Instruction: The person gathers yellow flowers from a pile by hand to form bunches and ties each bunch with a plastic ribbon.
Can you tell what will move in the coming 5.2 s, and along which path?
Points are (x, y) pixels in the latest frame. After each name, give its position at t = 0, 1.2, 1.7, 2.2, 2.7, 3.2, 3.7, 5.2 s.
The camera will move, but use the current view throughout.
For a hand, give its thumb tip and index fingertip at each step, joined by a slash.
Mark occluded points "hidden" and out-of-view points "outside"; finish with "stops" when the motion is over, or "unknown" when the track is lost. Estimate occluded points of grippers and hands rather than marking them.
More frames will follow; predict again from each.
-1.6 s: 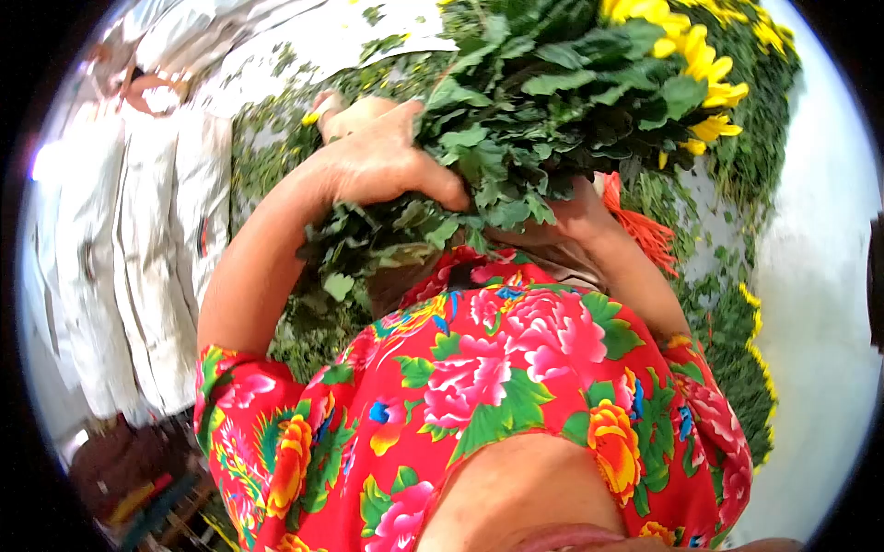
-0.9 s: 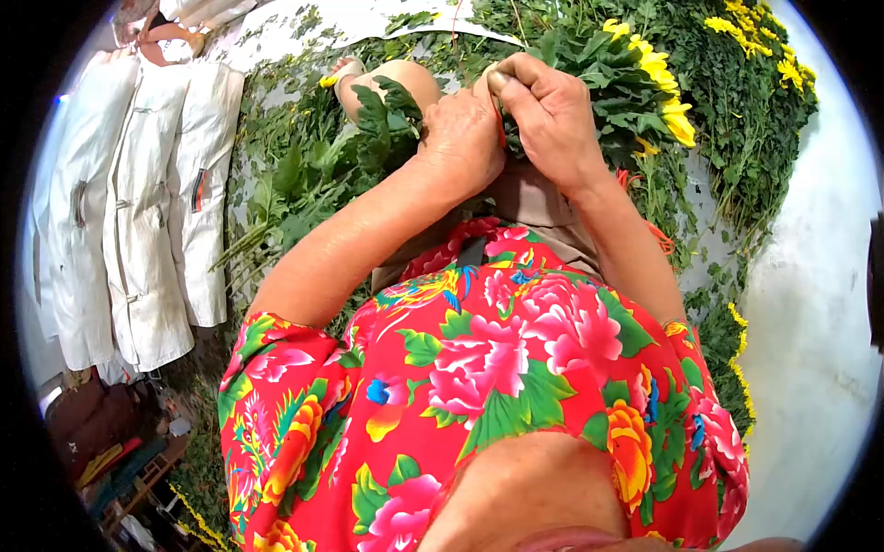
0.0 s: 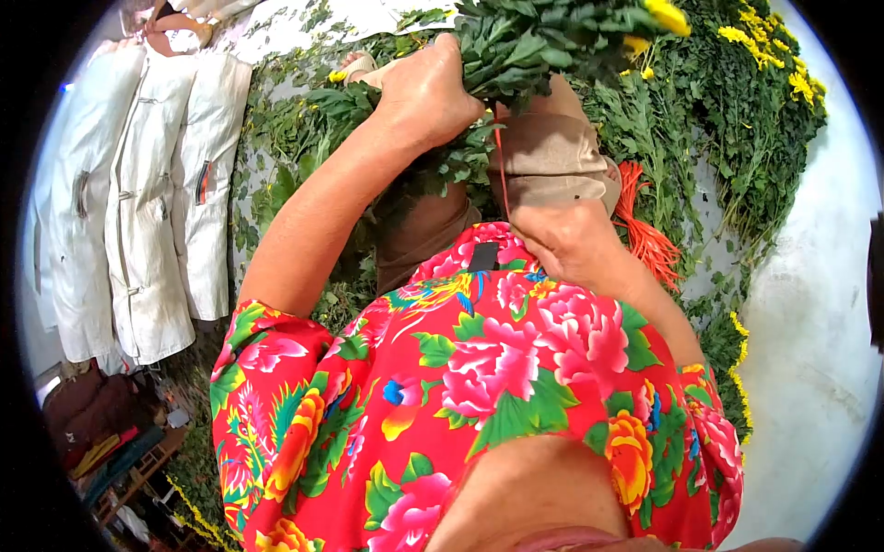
bunch of yellow flowers: (483, 69) (482, 139) (512, 142) (504, 136) (513, 144) (513, 137) (514, 122) (525, 147)
red plastic ribbon: (500, 159) (490, 119) (505, 112) (507, 135) (509, 123) (496, 126) (507, 115) (531, 141)
left hand: (474, 103)/(446, 69) (455, 74)/(469, 91) (511, 112)/(502, 111) (491, 110)/(479, 107) (501, 104)/(499, 101) (455, 108)/(457, 97) (490, 60)/(491, 93) (516, 125)/(515, 115)
right hand: (535, 229)/(538, 223) (487, 73)/(485, 68) (529, 57)/(525, 50) (515, 123)/(510, 113) (516, 109)/(507, 98) (553, 172)/(549, 159) (537, 128)/(531, 137) (546, 122)/(549, 112)

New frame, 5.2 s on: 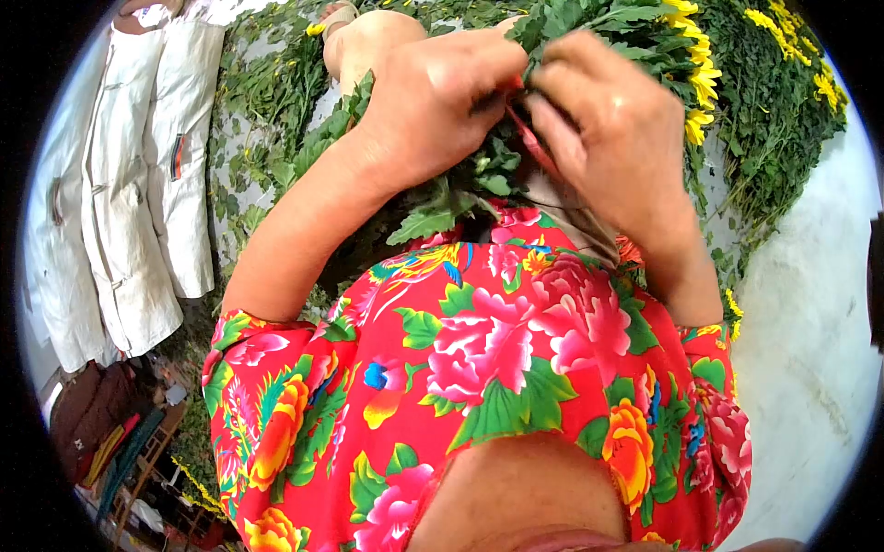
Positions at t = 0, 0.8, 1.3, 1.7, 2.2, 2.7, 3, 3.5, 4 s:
bunch of yellow flowers: (514, 124) (520, 113) (512, 97) (564, 87) (814, 270) (739, 379) (713, 350) hidden hidden
red plastic ribbon: (522, 117) (499, 79) (512, 89) (496, 106) (704, 301) (745, 370) hidden hidden hidden
left hand: (504, 96)/(503, 85) (486, 68)/(487, 57) (497, 149)/(499, 132) (475, 164)/(487, 68) unknown
right hand: (542, 96)/(546, 84) (518, 58)/(507, 43) (532, 53)/(525, 39) (487, 210)/(496, 190) (853, 296)/(855, 278) (721, 372)/(728, 394) (692, 348)/(704, 364) (703, 310)/(710, 314) (683, 152)/(696, 139)

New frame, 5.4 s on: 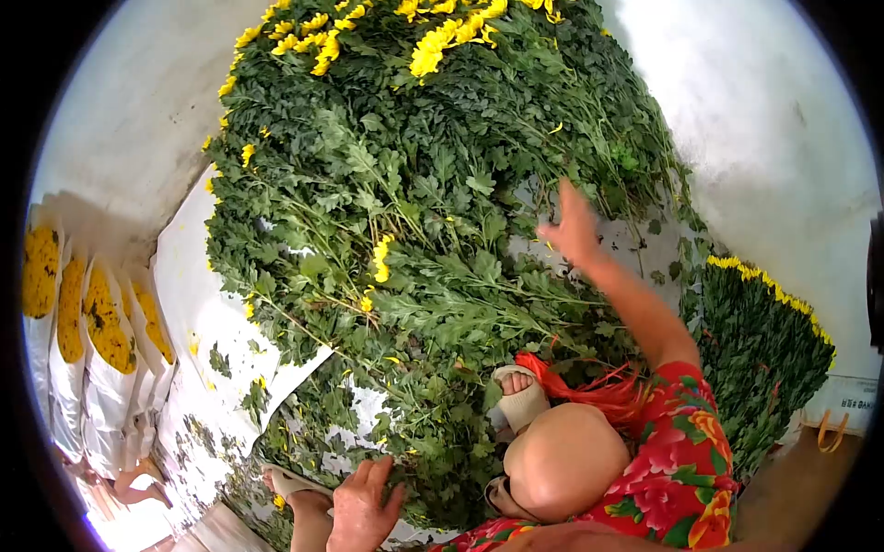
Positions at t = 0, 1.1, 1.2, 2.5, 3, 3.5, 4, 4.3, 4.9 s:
handful of leafy yellow flower stems: (518, 103) (538, 99) (529, 110) (455, 243) (471, 233) hidden hidden hidden hidden
bunch of yellow flowers: hidden hidden hidden hidden hidden (403, 410) (379, 406) (346, 390) (355, 399)
left hand: (402, 489)/(391, 459) (396, 490)/(384, 456) (400, 495)/(388, 463) (432, 520)/(421, 498) (440, 512)/(428, 490) (436, 413)/(416, 385) (379, 394)/(402, 380) (351, 382)/(361, 356) (356, 392)/(364, 369)
right hand: (541, 228)/(567, 179) (576, 183)/(596, 145) (571, 200)/(593, 160) (529, 270)/(527, 250) (579, 208)/(608, 190) (503, 393)/(497, 371) (493, 202)/(500, 179) (457, 292)/(454, 263) (460, 400)/(442, 374)

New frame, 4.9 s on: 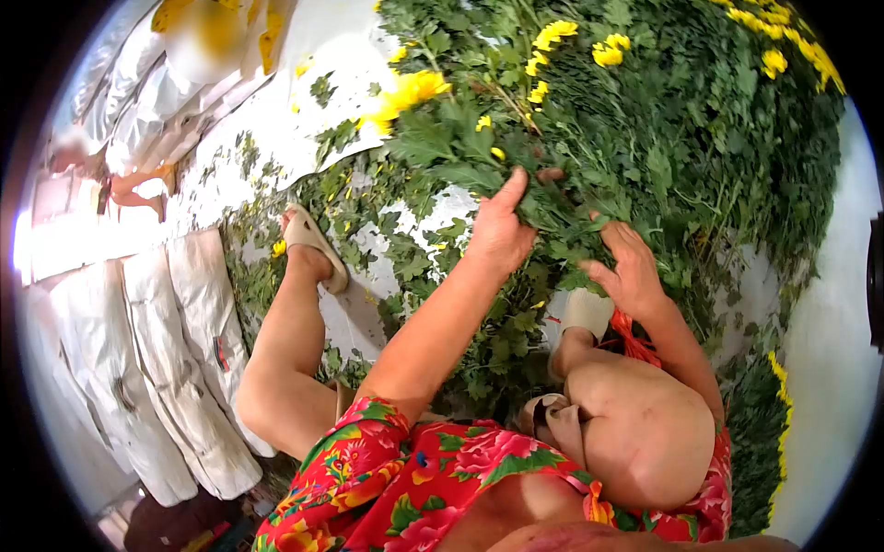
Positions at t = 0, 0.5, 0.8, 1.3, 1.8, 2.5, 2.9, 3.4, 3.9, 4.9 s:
bunch of yellow flowers: (504, 172) (470, 198) (510, 214) (523, 192) (516, 197) (498, 224) (499, 226) (489, 198) (491, 194) (512, 200)
left hand: (515, 165)/(535, 154) (467, 182)/(485, 174) (525, 211)/(537, 201) (538, 195)/(538, 185) (526, 205)/(540, 197) (508, 217)/(522, 213) (505, 217)/(519, 212) (502, 190)/(516, 182) (500, 198)/(516, 191) (517, 229)/(541, 220)
right hand: (595, 253)/(598, 217) (661, 229)/(668, 225) (656, 206)/(668, 182) (640, 245)/(650, 222) (593, 291)/(588, 265) (649, 165)/(659, 148) (664, 158)/(679, 146) (598, 131)/(598, 96) (575, 238)/(577, 213) (577, 268)/(583, 232)

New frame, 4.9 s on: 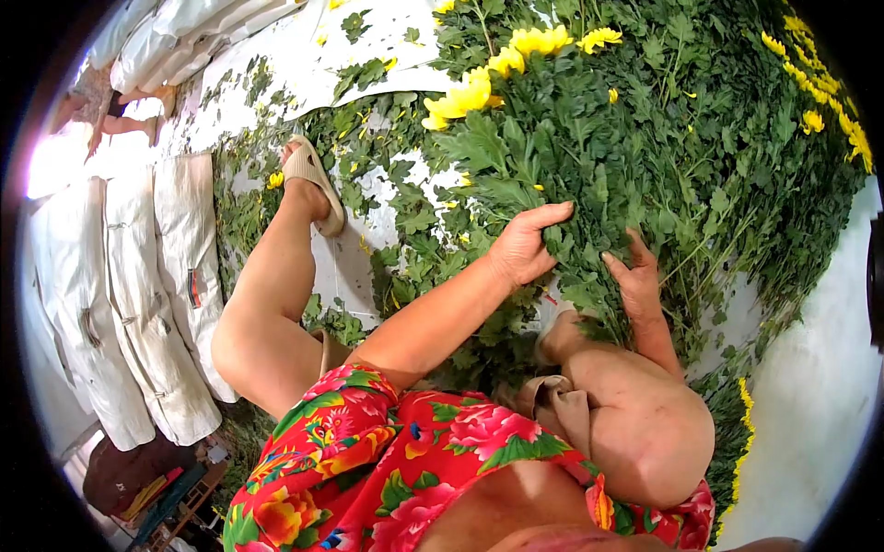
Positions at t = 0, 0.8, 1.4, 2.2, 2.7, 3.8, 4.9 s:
bunch of yellow flowers: (559, 172) (505, 210) (494, 167) (487, 218) (482, 231) (504, 223) (528, 225)
left hand: (566, 201)/(588, 198) (514, 191)/(530, 189) (449, 153)/(515, 139) (493, 203)/(505, 200) (481, 211)/(492, 205) (516, 205)/(531, 206) (532, 220)/(548, 220)
right hand: (605, 254)/(615, 222) (645, 215)/(660, 202) (623, 221)/(627, 182) (595, 236)/(590, 222) (585, 236)/(589, 216) (567, 242)/(559, 211) (740, 123)/(758, 125)

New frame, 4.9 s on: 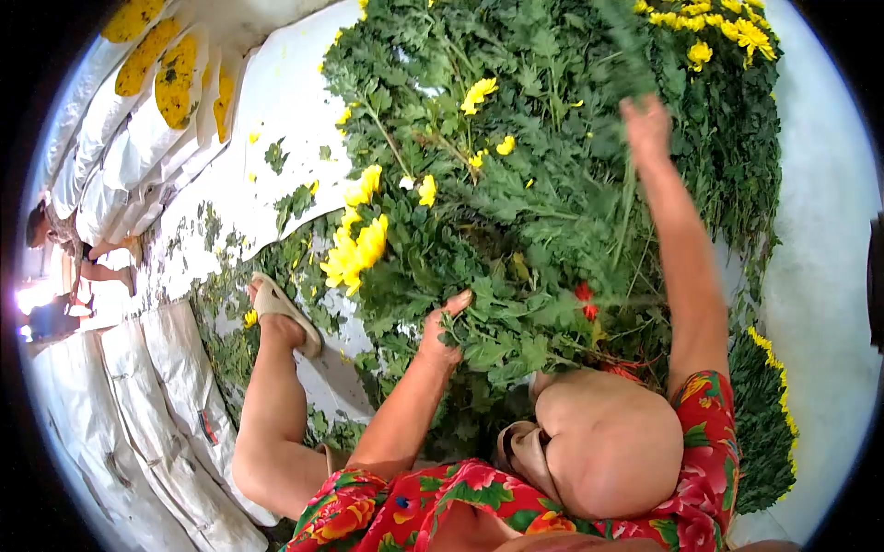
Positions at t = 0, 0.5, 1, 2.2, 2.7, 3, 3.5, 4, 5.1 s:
bunch of yellow flowers: (463, 297) (454, 266) (465, 263) (440, 304) (414, 287) (419, 275) (424, 268) (431, 279) (407, 263)
left hand: (463, 291)/(480, 285) (462, 258)/(484, 253) (481, 263)/(494, 247) (446, 285)/(459, 279) (426, 257)/(439, 249) (443, 266)/(446, 254) (443, 274)/(461, 265) (434, 265)/(451, 257) (419, 259)/(439, 245)
right hand: (623, 101)/(643, 92) (547, 284)/(537, 248) (517, 273)/(503, 222) (547, 210)/(541, 191) (480, 280)/(447, 256) (492, 290)/(463, 265) (505, 298)/(468, 269) (574, 167)/(581, 146) (478, 280)/(461, 262)

